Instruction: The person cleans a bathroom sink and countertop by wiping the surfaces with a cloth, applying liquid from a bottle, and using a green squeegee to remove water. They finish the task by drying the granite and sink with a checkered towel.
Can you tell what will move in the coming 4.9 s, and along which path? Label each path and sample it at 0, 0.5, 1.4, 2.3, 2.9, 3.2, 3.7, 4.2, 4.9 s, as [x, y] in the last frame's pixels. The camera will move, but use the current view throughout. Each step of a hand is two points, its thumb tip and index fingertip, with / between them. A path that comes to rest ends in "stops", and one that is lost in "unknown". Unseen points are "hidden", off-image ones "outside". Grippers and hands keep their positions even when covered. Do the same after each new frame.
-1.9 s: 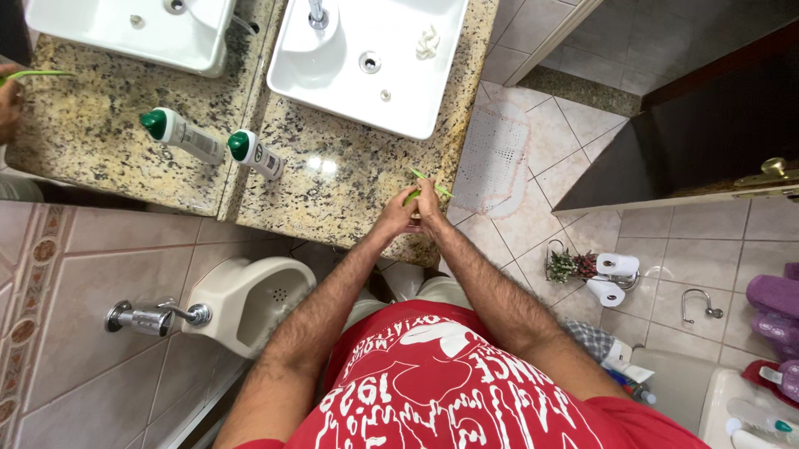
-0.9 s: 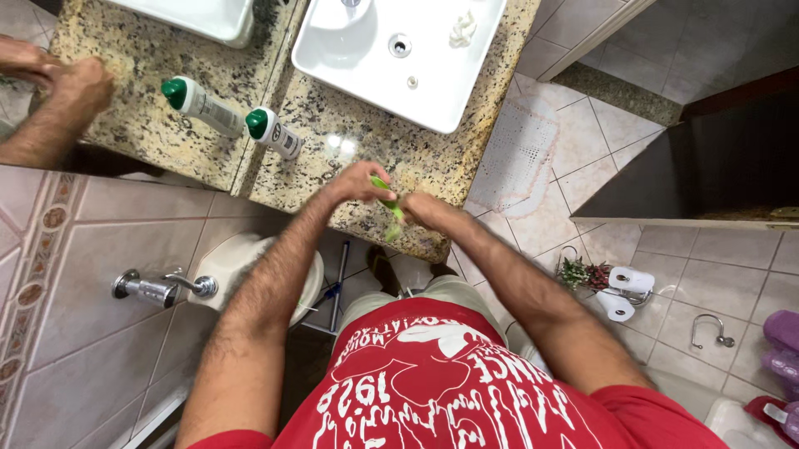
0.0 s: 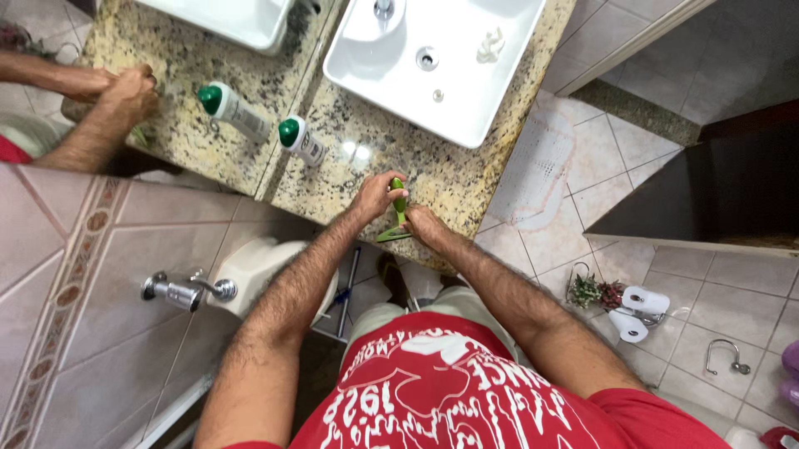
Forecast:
green squeegee: [398, 211] [396, 196] [493, 150] outside outside outside outside outside outside
left hand: [406, 191]/[402, 179] [398, 172]/[393, 157] [515, 150]/[503, 133] [570, 18]/[555, 15] outside outside outside outside outside
right hand: [400, 221]/[404, 215] [398, 208]/[405, 203] [525, 176]/[518, 151] outside outside outside outside outside outside

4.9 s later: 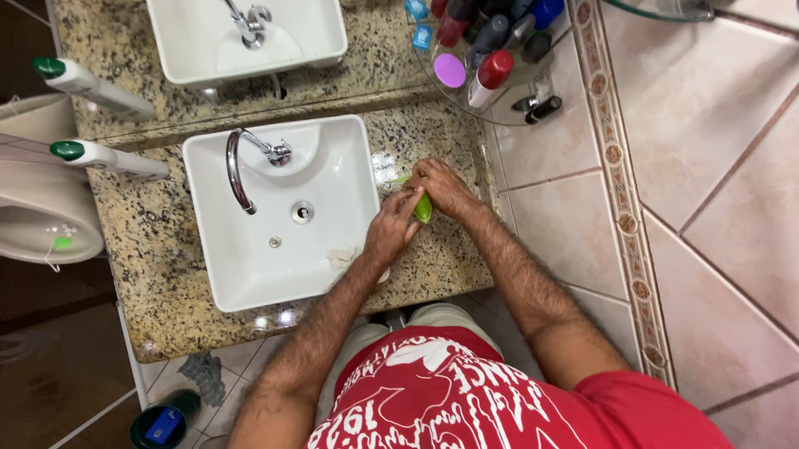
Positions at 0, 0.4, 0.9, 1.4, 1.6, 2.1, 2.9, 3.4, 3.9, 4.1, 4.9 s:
green squeegee: [419, 197] [426, 165] [387, 127] [421, 213] [425, 176] [453, 182] [419, 209] [394, 221] [417, 197] [393, 176] [451, 173]
left hand: [421, 229]/[413, 193] [419, 189]/[426, 164] [399, 196]/[383, 162] [399, 197]/[379, 163] [398, 196]/[380, 162] [399, 196]/[383, 160] [399, 199]/[375, 166] [398, 236]/[379, 206] [402, 239]/[383, 207] [402, 239]/[382, 207] [407, 240]/[392, 208]
right hand: [420, 198]/[410, 185] [439, 166]/[425, 170] [388, 130]/[386, 141] [423, 218]/[421, 229] [432, 184]/[427, 195] [457, 193]/[455, 195] [424, 213]/[423, 227] [399, 220]/[405, 222] [429, 199]/[438, 206] [401, 178]/[409, 188] [447, 183]/[438, 191]

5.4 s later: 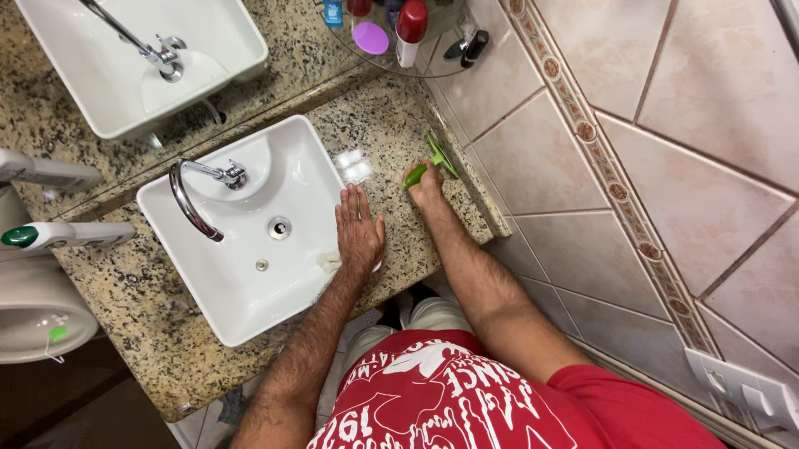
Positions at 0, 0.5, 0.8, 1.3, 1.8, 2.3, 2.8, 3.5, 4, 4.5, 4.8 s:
green squeegee: [432, 163] [420, 177] [407, 202] [428, 238] [406, 200] [372, 199] [375, 153] [380, 153] [344, 150] stops
left hand: [380, 216]/[356, 188] [378, 217]/[357, 189] [378, 217]/[357, 189] [364, 237]/[341, 209] [364, 244]/[343, 217] [362, 245]/[343, 216] [365, 244]/[347, 217] [359, 248]/[330, 228] [316, 309]/[284, 302] [326, 311]/[309, 301] [308, 320]/[289, 303]
right hand: [425, 160]/[418, 161] [425, 176]/[415, 173] [417, 198]/[407, 195] [434, 237]/[444, 251] [409, 204]/[417, 217] [376, 202]/[391, 203] [380, 155]/[390, 168] [384, 158]/[381, 160] [343, 172]/[341, 170] [321, 221]/[336, 217] [320, 274]/[288, 262]

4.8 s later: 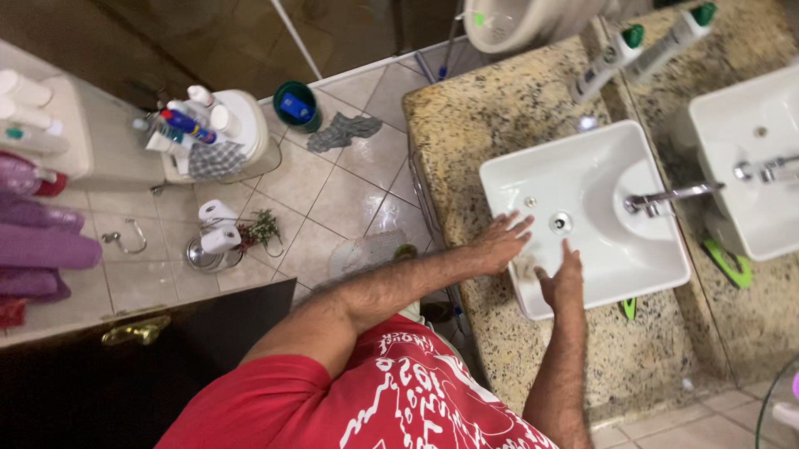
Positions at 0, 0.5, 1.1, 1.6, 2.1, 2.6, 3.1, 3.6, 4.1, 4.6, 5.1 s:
gray checkered towel: [216, 160] [216, 160] [216, 160] [216, 160] [216, 160] [205, 162] [184, 158] [141, 38] [292, 40] [445, 312] [553, 396]
left hand: [510, 248]/[534, 235] [442, 177]/[466, 159] [303, 111]/[294, 78] [216, 127]/[188, 111] [187, 153]/[159, 150] [218, 177]/[196, 180] [169, 163]/[185, 164] [119, 27]/[140, 44] outside [436, 242]/[461, 230] [515, 273]/[529, 256]
right hand: [540, 263]/[567, 241] [521, 196]/[552, 179] [333, 94]/[328, 72] [231, 97]/[217, 87] [220, 151]/[206, 148] [218, 159]/[204, 154] [176, 143]/[172, 139] [129, 25]/[134, 16] [304, 30]/[296, 28] [441, 340]/[466, 326] [555, 381]/[580, 405]

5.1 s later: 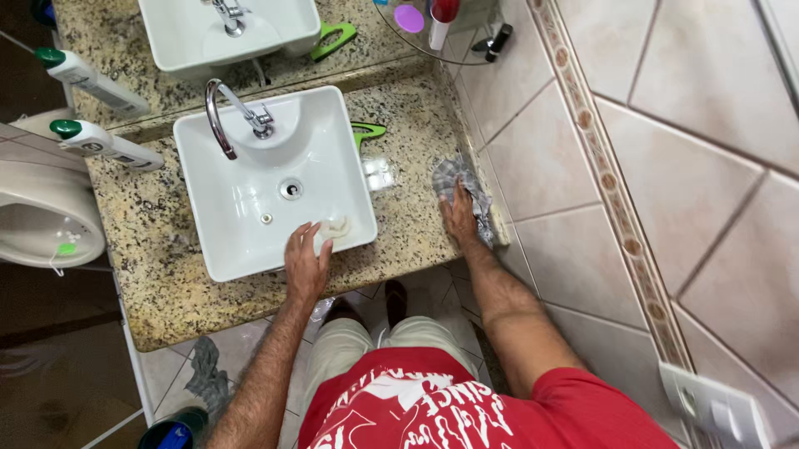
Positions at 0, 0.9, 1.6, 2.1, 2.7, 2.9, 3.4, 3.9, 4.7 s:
gray checkered towel: [459, 193] [404, 210] [454, 245] [447, 240] [205, 313] [199, 306] [127, 266] [174, 241] [90, 219]
left hand: [330, 243]/[315, 226] [317, 234]/[285, 210] [317, 233]/[285, 214] [321, 267]/[301, 246] [209, 318]/[200, 306] [210, 306]/[178, 298] [125, 242]/[114, 228] [201, 250]/[207, 225] [113, 200]/[83, 179]
right hand: [443, 194]/[464, 173] [370, 227]/[364, 220] [480, 219]/[453, 219] [409, 240]/[424, 222] [212, 284]/[217, 288] [191, 301]/[196, 292] [232, 303]/[243, 299] [249, 302]/[253, 304] [105, 248]/[139, 211]

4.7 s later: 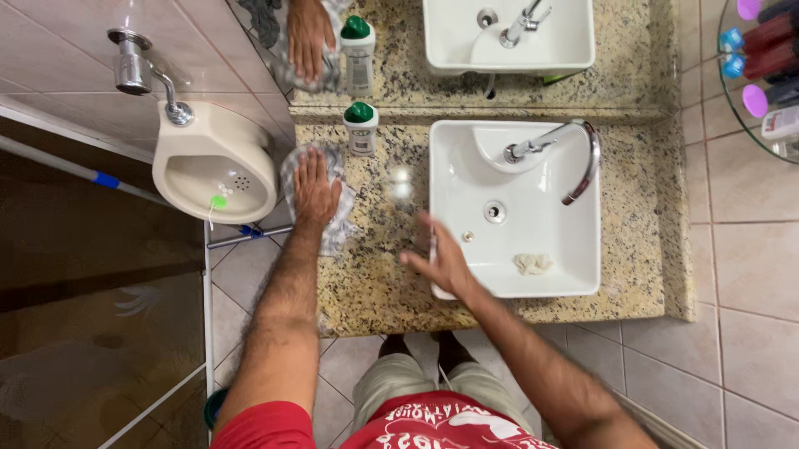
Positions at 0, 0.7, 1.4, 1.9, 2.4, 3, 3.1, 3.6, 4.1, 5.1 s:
gray checkered towel: [315, 195] [347, 165] [386, 298] [335, 227] [356, 136] [405, 130] [377, 135] [321, 195] [328, 278] [558, 311]
white bottle with green cap: [361, 128] [412, 151] [431, 195] [407, 237] [387, 238] [391, 226] [396, 225] [411, 169] [409, 146] [409, 146]
left hand: [342, 182]/[321, 152] [371, 158]/[362, 130] [406, 328]/[418, 296] [329, 200]/[308, 185] [372, 151]/[391, 128] [421, 142]/[445, 131] [394, 147]/[411, 127] [347, 204]/[334, 170] [347, 288]/[330, 256] [576, 321]/[571, 292]
right hand: [402, 257]/[421, 219] [390, 153]/[408, 135] [408, 207]/[428, 187] [391, 243]/[405, 222] [377, 237]/[389, 219] [382, 227]/[395, 208] [386, 225]/[399, 208] [395, 164]/[414, 154] [386, 175]/[431, 160] [570, 378]/[585, 357]

